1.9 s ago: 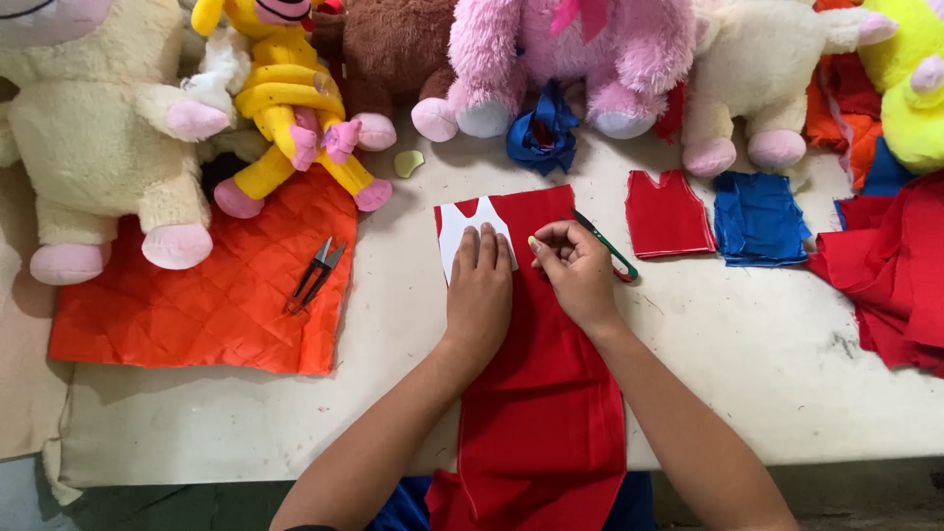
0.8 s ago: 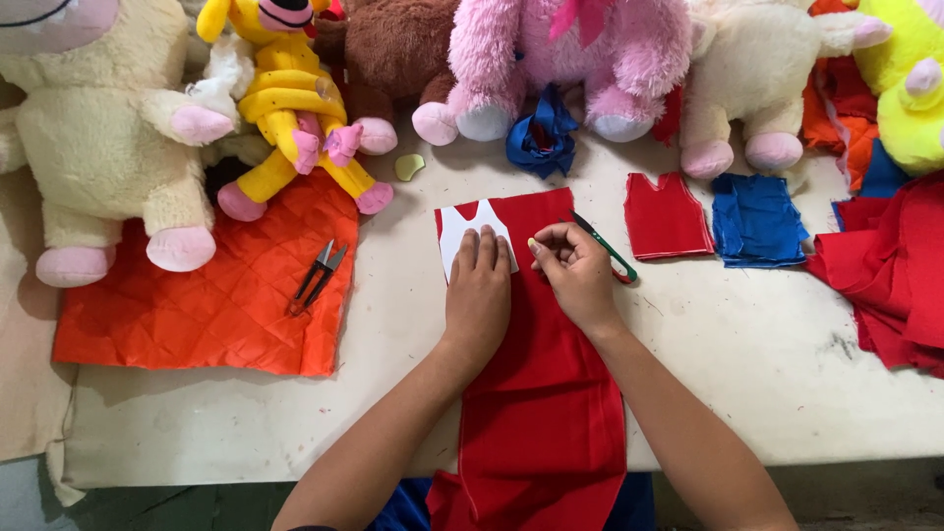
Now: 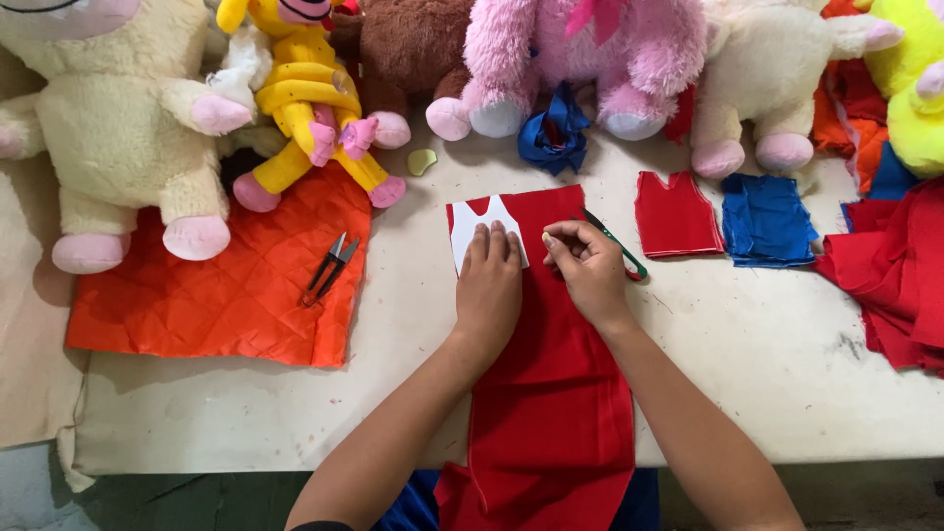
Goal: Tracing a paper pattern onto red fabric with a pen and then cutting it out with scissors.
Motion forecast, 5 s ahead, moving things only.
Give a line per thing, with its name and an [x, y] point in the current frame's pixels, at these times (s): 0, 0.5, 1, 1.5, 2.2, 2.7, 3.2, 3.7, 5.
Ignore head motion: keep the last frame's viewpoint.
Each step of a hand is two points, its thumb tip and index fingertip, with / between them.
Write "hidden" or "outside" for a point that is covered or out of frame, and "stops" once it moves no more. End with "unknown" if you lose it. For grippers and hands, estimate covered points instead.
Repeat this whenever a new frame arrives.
small piece of tailor's chalk: [546, 237] [548, 235] [543, 230] [521, 215] [514, 209] [502, 197] [501, 187] hidden hidden
right hand: [550, 240]/[546, 230] [555, 236]/[550, 233] [552, 226]/[544, 221] [527, 210]/[522, 202] [516, 206]/[511, 202] [506, 193]/[501, 191] [505, 180]/[499, 174] [451, 216]/[448, 218] [451, 187]/[449, 187]

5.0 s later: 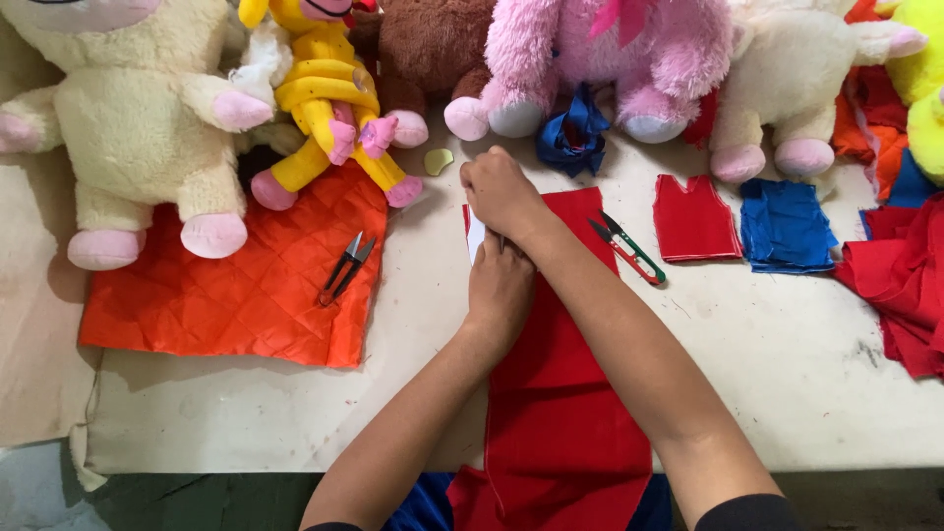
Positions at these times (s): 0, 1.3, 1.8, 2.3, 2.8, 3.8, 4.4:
white paper pattern: [496, 240] [500, 235] [501, 235] [502, 235] [503, 233] [517, 245] [514, 248]
left hand: [515, 270]/[517, 247] [514, 270]/[525, 235] [514, 270]/[526, 232] [516, 270]/[527, 229] [517, 270]/[530, 232] [493, 271]/[525, 242] [481, 276]/[524, 244]
right hand: [469, 187]/[468, 187] [476, 187]/[472, 183] [492, 203]/[487, 202] [501, 204]/[498, 203] [521, 163]/[517, 162] [539, 278]/[535, 273] [496, 289]/[495, 293]

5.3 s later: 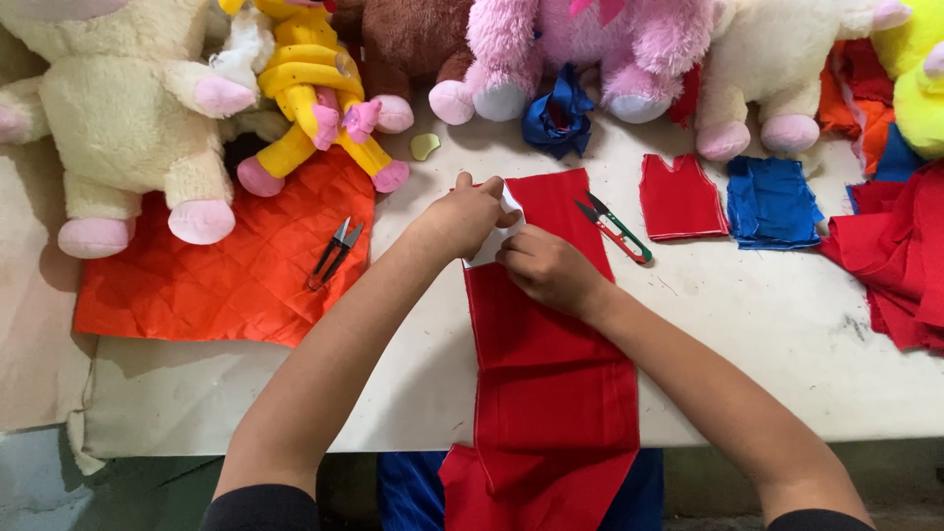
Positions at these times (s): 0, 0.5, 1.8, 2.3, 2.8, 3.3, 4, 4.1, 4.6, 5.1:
white paper pattern: [497, 230] [498, 232] [574, 313] [574, 314] [573, 313] [561, 265] [557, 256] [558, 256] [560, 258] [560, 237]
small piece of tailor's chalk: hidden hidden [609, 196] [577, 219] [575, 220] [604, 204] [595, 206] [595, 206] [593, 210] hidden
left hand: [467, 253]/[508, 225] [467, 252]/[505, 222] [607, 371]/[601, 320] [606, 371]/[600, 318] [607, 370]/[599, 319] [607, 318]/[586, 274] [591, 315]/[583, 264] [591, 315]/[584, 264] [595, 319]/[573, 250] [570, 292]/[542, 211]
right hand: [502, 259]/[504, 262] [537, 256]/[530, 252] [616, 197]/[605, 189] [585, 216]/[573, 212] [581, 217]/[569, 213] [618, 195]/[607, 192] [609, 195]/[596, 192] [608, 195]/[595, 192] [607, 201]/[593, 197] [579, 228]/[570, 223]

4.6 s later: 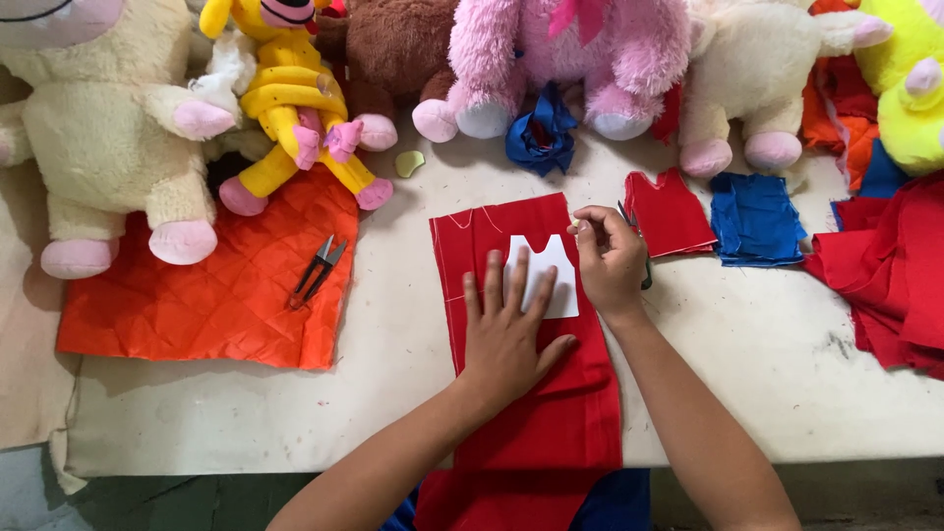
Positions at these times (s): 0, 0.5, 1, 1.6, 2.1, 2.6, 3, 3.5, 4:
white paper pattern: [541, 276] [542, 254] [543, 222] [546, 222] stops
small piece of tailor's chalk: [574, 229] hidden hidden [639, 198] [624, 203] [579, 227] [579, 226] [614, 210] [637, 200]
left hand: [576, 338]/[554, 269] [552, 310]/[524, 229] [523, 296]/[483, 217] [551, 318]/[540, 264] [550, 317]/[540, 264] [552, 317]/[540, 262] [526, 285]/[521, 239] [485, 242]/[498, 226] [557, 238]/[568, 214]
right hand: [587, 220]/[574, 215] [561, 246]/[552, 241] [552, 240]/[544, 238] [647, 195]/[639, 188] [637, 200]/[625, 196] [585, 222]/[574, 224] [584, 225]/[573, 225] [622, 209]/[614, 206] [645, 199]/[637, 196]

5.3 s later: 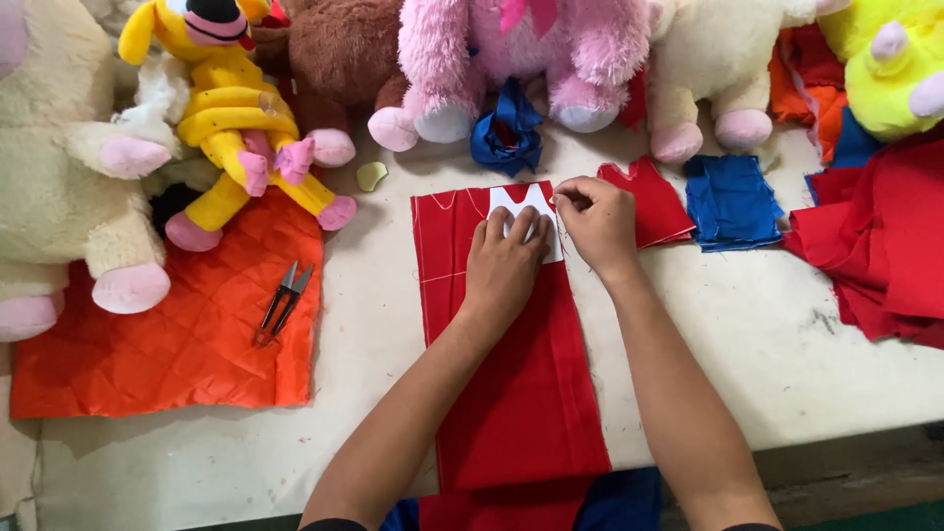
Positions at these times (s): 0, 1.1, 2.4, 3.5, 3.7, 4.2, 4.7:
small piece of tailor's chalk: [555, 199] [549, 198] [549, 199] [508, 178] [506, 178] hidden hidden
right hand: [558, 197]/[553, 191] [553, 198]/[545, 195] [557, 196]/[546, 194] [510, 177]/[503, 173] [508, 180]/[502, 174] [510, 184]/[504, 185] [517, 193]/[513, 194]

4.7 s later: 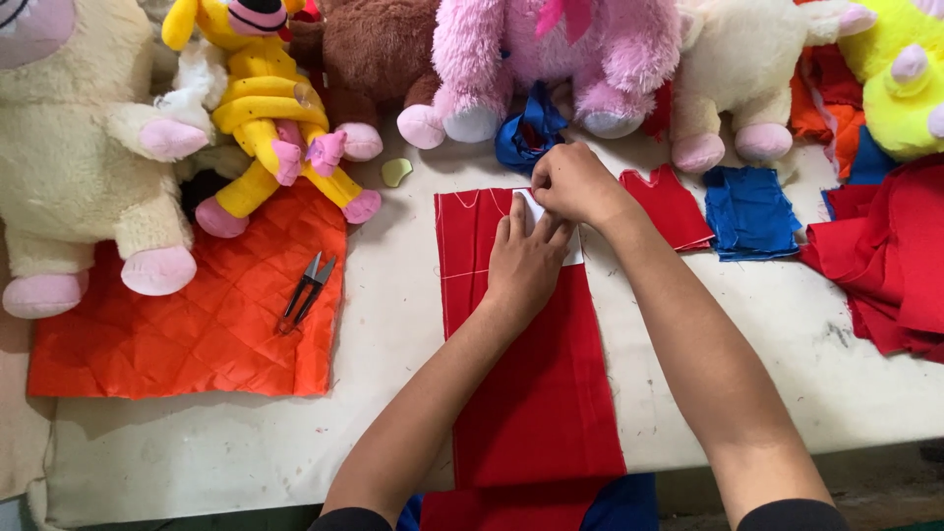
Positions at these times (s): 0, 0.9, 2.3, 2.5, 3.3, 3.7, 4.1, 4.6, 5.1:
small piece of tailor's chalk: hidden hidden hidden hidden hidden [590, 261] [566, 192] [508, 210] [506, 217]
left hand: [563, 252]/[568, 226] [562, 250]/[571, 221] [516, 244]/[565, 230] [517, 251]/[567, 230] [521, 251]/[565, 229] [523, 250]/[564, 229] [553, 252]/[560, 226] [543, 290]/[557, 237] [539, 297]/[555, 231]
right hand: [540, 193]/[535, 195] [545, 193]/[537, 195] [550, 269]/[548, 267] [533, 270]/[529, 270] [560, 270]/[560, 269] [594, 263]/[591, 263] [571, 193]/[566, 184] [511, 205]/[504, 207] [508, 211]/[500, 212]

